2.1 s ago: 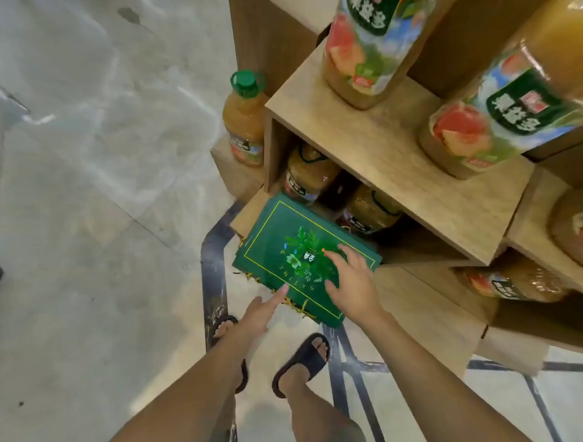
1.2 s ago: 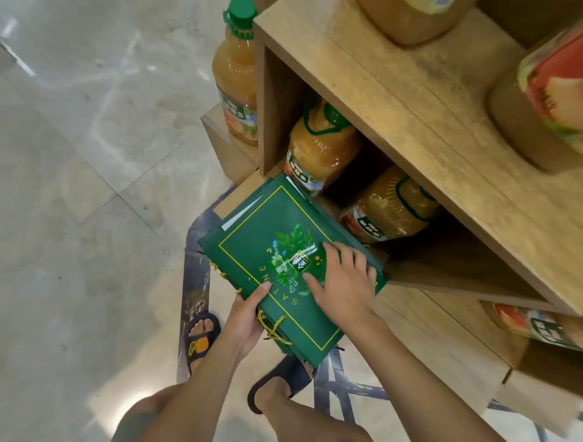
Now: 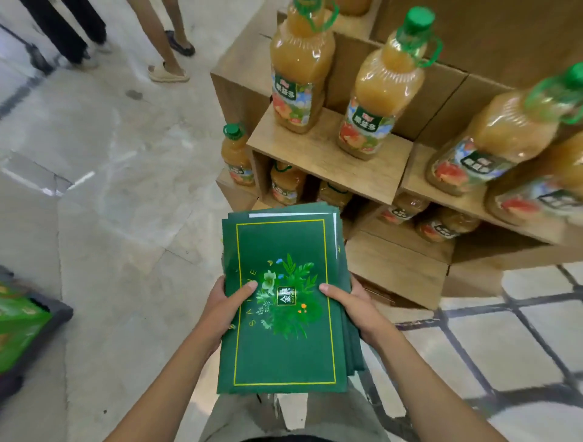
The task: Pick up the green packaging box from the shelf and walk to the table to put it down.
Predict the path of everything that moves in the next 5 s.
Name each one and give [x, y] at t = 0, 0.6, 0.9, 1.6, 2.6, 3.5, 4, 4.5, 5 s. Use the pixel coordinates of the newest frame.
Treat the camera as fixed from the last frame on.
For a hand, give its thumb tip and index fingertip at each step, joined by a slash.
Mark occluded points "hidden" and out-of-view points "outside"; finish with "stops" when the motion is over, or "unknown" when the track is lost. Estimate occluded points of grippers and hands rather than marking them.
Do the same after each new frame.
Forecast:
stack of green paper gift bags: [288, 299] [380, 419] outside outside outside outside outside outside outside
green gift bag with yellow rope handles: [283, 299] [380, 416] outside outside outside outside outside outside outside
left hand: [255, 285]/[247, 276] [371, 379]/[361, 343] outside/[491, 436] outside outside outside outside outside outside
right hand: [319, 291]/[325, 273] outside/[419, 423] outside outside outside outside outside outside outside

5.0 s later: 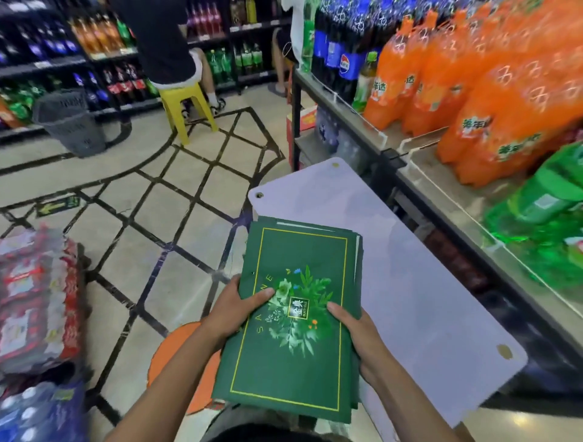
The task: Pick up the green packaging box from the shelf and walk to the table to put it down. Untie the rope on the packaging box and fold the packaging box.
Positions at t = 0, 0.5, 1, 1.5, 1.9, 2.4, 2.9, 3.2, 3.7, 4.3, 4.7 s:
stack of green paper gift bags: [294, 314] [316, 228] [309, 185] [312, 186] [308, 179] [302, 192] [285, 196] stops
green gift bag with yellow rope handles: [295, 310] [318, 223] [312, 181] [315, 181] [312, 172] [311, 182] [310, 187] [313, 192] [360, 293] [370, 282] [365, 278]
left hand: [274, 292]/[262, 279] [309, 202]/[305, 201] [311, 165]/[310, 167] [316, 165]/[307, 170] [313, 177]/[326, 172] [313, 187]/[328, 177] [310, 188]/[321, 184] [302, 185]/[310, 195] [332, 280]/[346, 290] [346, 284]/[360, 286] [342, 283]/[360, 272]
right hand: [326, 310]/[328, 302] [338, 227]/[344, 234] [326, 181]/[330, 195] [329, 177]/[337, 212] [328, 182]/[364, 181] [331, 190]/[347, 182] [317, 193]/[323, 201] [346, 212]/[339, 205] [397, 302]/[404, 294] [378, 315]/[393, 309] [369, 341]/[356, 316]

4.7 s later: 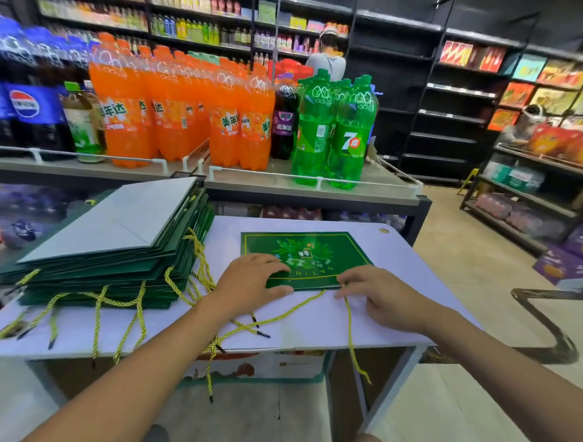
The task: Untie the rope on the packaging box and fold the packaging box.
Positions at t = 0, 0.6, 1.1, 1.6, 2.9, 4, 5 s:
left hand: [294, 286]/[290, 264] [294, 284]/[292, 265] [288, 284]/[292, 264] [287, 284]/[291, 266] [288, 286]/[291, 270] [287, 266]/[287, 274] [285, 260]/[277, 275]
right hand: [371, 297]/[337, 296] [337, 237]/[336, 246] [307, 298]/[302, 294] [299, 272]/[296, 273] [294, 272]/[293, 268] [288, 264]/[289, 269] [299, 279]/[293, 294]

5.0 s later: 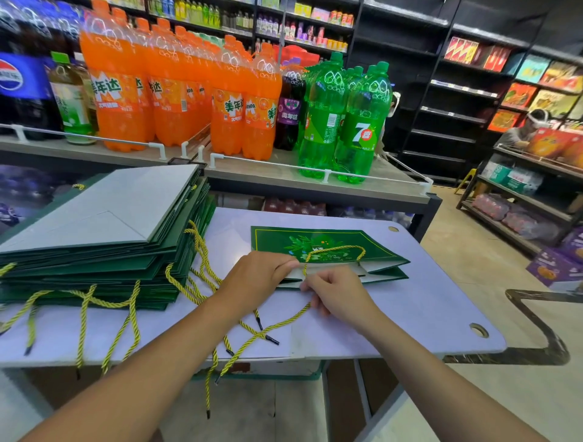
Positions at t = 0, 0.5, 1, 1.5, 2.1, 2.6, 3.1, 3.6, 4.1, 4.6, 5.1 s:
green gift bag with yellow rope handles: [321, 251] [317, 253] [320, 256] [315, 257] [314, 257] [318, 255] [329, 199] [325, 240] [317, 251] stops
left hand: [296, 258]/[284, 273] [300, 272]/[300, 272] [294, 272]/[293, 251] [292, 276]/[294, 253] [294, 277]/[295, 253] [271, 249]/[282, 236] [278, 212]/[272, 185] [311, 260]/[334, 254] [300, 256]/[308, 250] [283, 249]/[289, 244] [297, 274]/[289, 257]
right hand: [309, 279]/[302, 296] [315, 258]/[308, 253] [322, 248]/[325, 250] [317, 235]/[316, 239] [314, 242]/[312, 236] [312, 286]/[308, 262] [347, 203]/[345, 193] [361, 267]/[356, 274] [332, 272]/[334, 278] [293, 283]/[286, 260] [334, 254]/[353, 248]

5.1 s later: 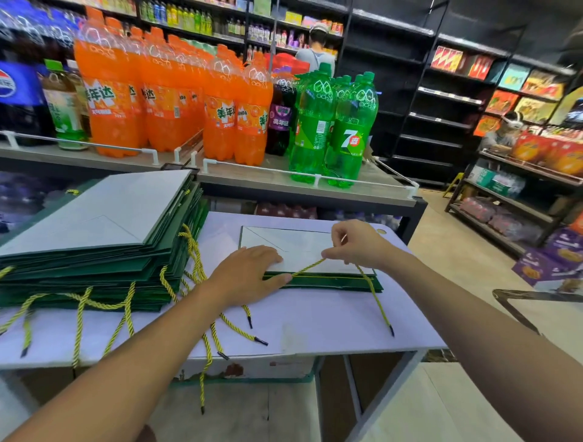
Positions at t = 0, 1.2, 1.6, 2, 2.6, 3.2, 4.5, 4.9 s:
green gift bag with yellow rope handles: [303, 254] [298, 256] [296, 256] [293, 255] [292, 249] [290, 246] [291, 254] [294, 254]
left hand: [288, 275]/[281, 259] [310, 286]/[320, 273] [310, 284]/[319, 272] [308, 276]/[318, 268] [302, 261]/[312, 258] [301, 259]/[309, 257] [297, 278]/[285, 246] [298, 279]/[286, 250]
right hand: [324, 255]/[341, 250] [337, 273]/[336, 274] [333, 271]/[334, 272] [332, 269]/[331, 272] [331, 263]/[328, 274] [324, 269]/[322, 275] [321, 264]/[325, 251] [333, 246]/[327, 236]

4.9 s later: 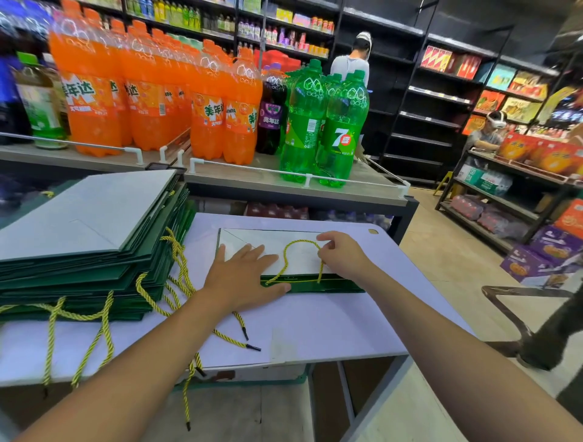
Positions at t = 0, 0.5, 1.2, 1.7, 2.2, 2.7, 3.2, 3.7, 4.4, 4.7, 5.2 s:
green gift bag with yellow rope handles: [284, 256] [283, 259] [301, 242] [331, 204] [324, 257] [311, 269] [311, 271] [325, 266] [352, 242] [351, 243] [361, 243]
left hand: [288, 283]/[276, 252] [291, 286]/[275, 252] [210, 240]/[236, 228] [235, 221]/[248, 190] [253, 222]/[245, 203] [301, 263]/[298, 244] [299, 263]/[296, 243] [304, 264]/[299, 243] [332, 241]/[328, 225] [331, 237]/[326, 223] [264, 208]/[272, 185]
right hand: [324, 248]/[318, 237] [303, 245]/[308, 250] [375, 244]/[365, 238] [403, 210]/[398, 219] [380, 241]/[379, 251] [307, 265]/[317, 242] [309, 264]/[318, 246] [323, 270]/[330, 248] [348, 245]/[355, 231] [348, 245]/[355, 230] [278, 210]/[280, 192]

